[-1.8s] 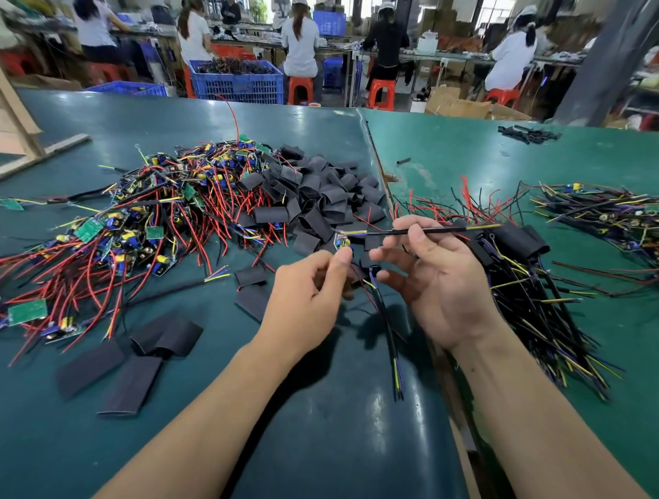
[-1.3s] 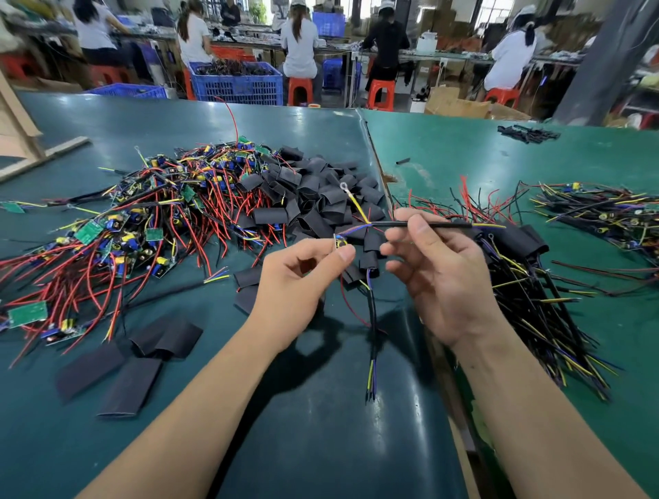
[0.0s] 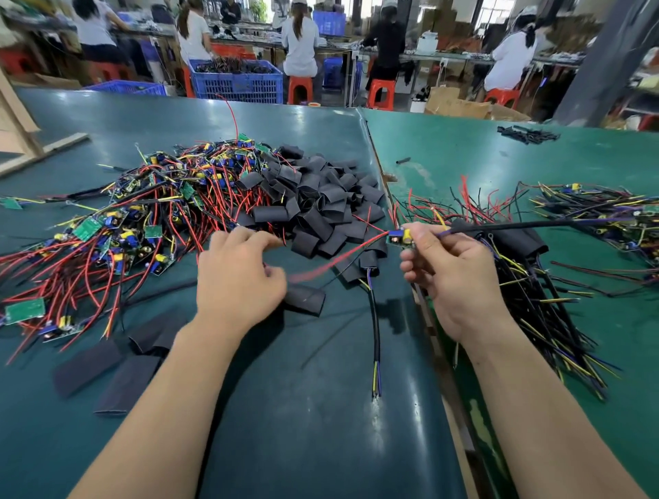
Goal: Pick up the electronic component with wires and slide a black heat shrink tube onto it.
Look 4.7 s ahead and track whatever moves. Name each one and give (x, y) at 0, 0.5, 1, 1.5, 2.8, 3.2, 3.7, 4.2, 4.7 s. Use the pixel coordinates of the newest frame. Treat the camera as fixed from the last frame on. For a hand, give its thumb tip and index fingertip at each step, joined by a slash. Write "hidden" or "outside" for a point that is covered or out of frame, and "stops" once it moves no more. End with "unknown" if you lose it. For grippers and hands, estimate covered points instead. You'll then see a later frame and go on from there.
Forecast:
small circuit board with wires: (402, 237) (438, 229) (450, 235) (469, 231) (417, 245) (368, 260) (361, 262) (365, 267) (370, 269)
black heat shrink tube: (256, 262) (264, 248) (311, 244) (338, 267) (327, 267) (340, 267) (336, 263) (340, 272) (345, 272)
left hand: (272, 264)/(277, 241) (277, 248)/(277, 223) (317, 259)/(307, 215) (342, 280)/(338, 236) (334, 280)/(338, 235) (349, 279)/(352, 230) (344, 276)/(350, 230) (352, 281)/(357, 234) (352, 282)/(361, 245)
right hand: (412, 227)/(404, 231) (423, 221)/(425, 218) (417, 231)/(431, 218) (435, 221)/(453, 209) (408, 231)/(407, 228) (376, 247)/(380, 243) (370, 261)/(370, 253) (372, 263)/(378, 260) (380, 259)/(382, 258)

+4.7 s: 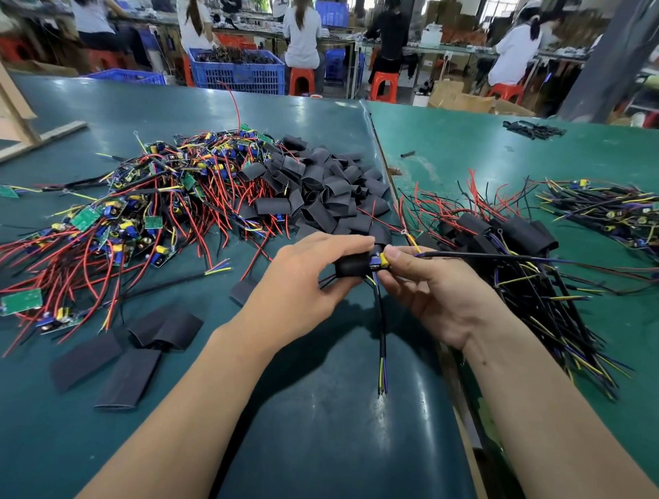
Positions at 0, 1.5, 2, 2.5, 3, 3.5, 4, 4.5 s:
small circuit board with wires: (377, 262) (391, 257) (398, 251) (397, 248) (378, 255) (379, 258) (378, 263) (360, 281)
black heat shrink tube: (353, 265) (372, 265) (373, 258) (374, 251) (355, 259) (354, 261) (355, 269) (345, 287)
left hand: (359, 276)/(369, 238) (369, 290)/(380, 237) (366, 279)/(369, 242) (366, 268)/(371, 231) (360, 271)/(361, 237) (361, 272)/(366, 231) (366, 278)/(375, 239) (359, 301)/(375, 243)
right hand: (388, 252)/(390, 252) (398, 249)/(397, 250) (406, 241)/(411, 242) (405, 245)/(407, 242) (383, 250)/(393, 249) (383, 262)/(393, 252) (382, 269)/(392, 257) (366, 287)/(377, 275)

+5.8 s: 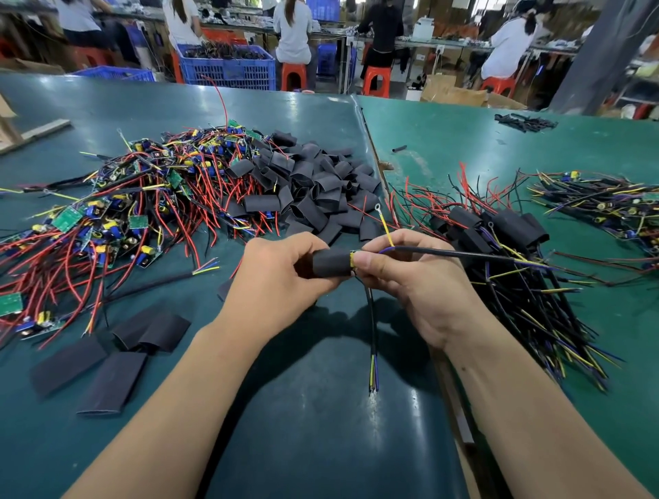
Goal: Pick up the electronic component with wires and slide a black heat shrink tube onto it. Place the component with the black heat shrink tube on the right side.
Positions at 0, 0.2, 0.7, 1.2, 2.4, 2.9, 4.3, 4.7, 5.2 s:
small circuit board with wires: (348, 262) (336, 271) (332, 278) (325, 271) (371, 243) (497, 203) (491, 220) stops
black heat shrink tube: (331, 263) (321, 273) (326, 280) (322, 272) (368, 244) (497, 203) (491, 220) stops
left hand: (342, 271)/(330, 262) (337, 279)/(330, 278) (349, 284)/(346, 277) (347, 277)/(332, 277) (358, 270)/(334, 213) (337, 245)/(322, 209) (306, 271)/(298, 262) (256, 237)/(247, 216) (285, 226)/(289, 231)
right hand: (352, 262)/(367, 256) (343, 273)/(347, 265) (338, 277)/(340, 264) (342, 260)/(340, 250) (385, 225)/(384, 238) (506, 213)/(507, 215) (364, 243)/(368, 281) (352, 253)/(360, 289) (352, 254)/(360, 285)

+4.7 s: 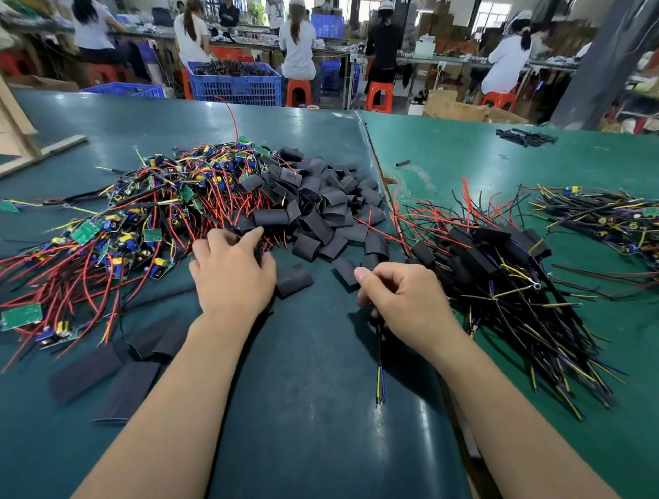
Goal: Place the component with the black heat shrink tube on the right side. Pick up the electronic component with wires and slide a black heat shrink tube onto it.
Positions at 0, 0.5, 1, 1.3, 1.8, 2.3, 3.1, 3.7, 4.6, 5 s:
small circuit board with wires: hidden (224, 238) (315, 249) (321, 239) (341, 239) (366, 246) (442, 233) (450, 236) (462, 236) (476, 227)
black heat shrink tube: (293, 282) (293, 282) (293, 282) (293, 282) (293, 282) (293, 282) (293, 282) (312, 277) (319, 250) (317, 248)
left hand: (264, 250)/(256, 230) (293, 241)/(297, 245) (330, 252)/(317, 267) (330, 241)/(318, 262) (332, 245)/(328, 219) (355, 255)/(358, 239) (330, 275)/(317, 244) (330, 290)/(323, 254) (340, 260)/(323, 222) (334, 258)/(321, 222)
right hand: (358, 267)/(366, 302) (358, 268)/(366, 298) (392, 241)/(380, 238) (419, 223)/(403, 220) (429, 218)/(412, 214) (371, 253)/(362, 242) (415, 233)/(439, 216) (418, 230)/(440, 218) (425, 228)/(448, 220) (438, 222)/(458, 206)

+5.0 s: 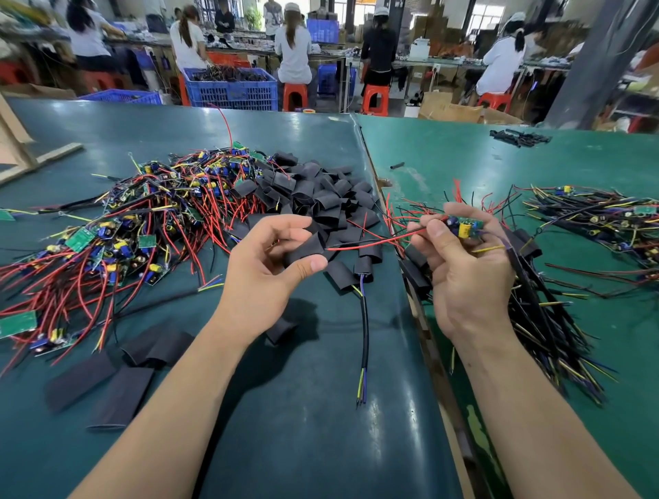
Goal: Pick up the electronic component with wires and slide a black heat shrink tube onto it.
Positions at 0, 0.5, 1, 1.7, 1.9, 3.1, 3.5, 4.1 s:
small circuit board with wires: (464, 228) (461, 230) (395, 251) (350, 271) (351, 268) (341, 268) stops
black heat shrink tube: (306, 252) (313, 262) (323, 277) (323, 275) (328, 277) (326, 271) (331, 273) (335, 267)
left hand: (325, 261)/(312, 226) (335, 272)/(324, 234) (340, 293)/(339, 250) (341, 292)/(339, 241) (345, 296)/(345, 244) (342, 282)/(341, 247) (348, 285)/(346, 248) (347, 280)/(342, 246)
right hand: (427, 224)/(446, 208) (427, 226)/(445, 211) (394, 238)/(386, 238) (357, 268)/(356, 258) (360, 265)/(358, 256) (354, 259)/(340, 260) (351, 265)/(356, 266) (351, 261)/(349, 276)

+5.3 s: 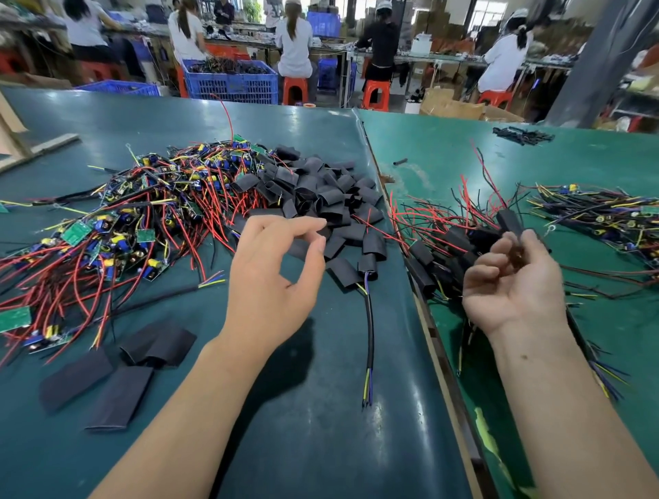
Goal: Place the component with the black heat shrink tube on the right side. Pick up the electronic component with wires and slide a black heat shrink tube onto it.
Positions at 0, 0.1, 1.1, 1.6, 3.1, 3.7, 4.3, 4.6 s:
small circuit board with wires: hidden hidden hidden hidden (379, 249) (356, 270) (396, 233) (413, 222)
left hand: (315, 237)/(321, 223) (314, 238)/(320, 223) (282, 257)/(269, 248) (265, 269)/(266, 255) (310, 227)/(328, 237) (305, 228)/(323, 247) (257, 265)/(259, 251) (295, 282)/(320, 251)
right hand: (523, 227)/(505, 234) (514, 220)/(507, 220) (427, 232)/(408, 245) (354, 300)/(350, 279) (370, 266)/(371, 235) (357, 264)/(329, 277) (401, 232)/(373, 223) (416, 221)/(394, 208)

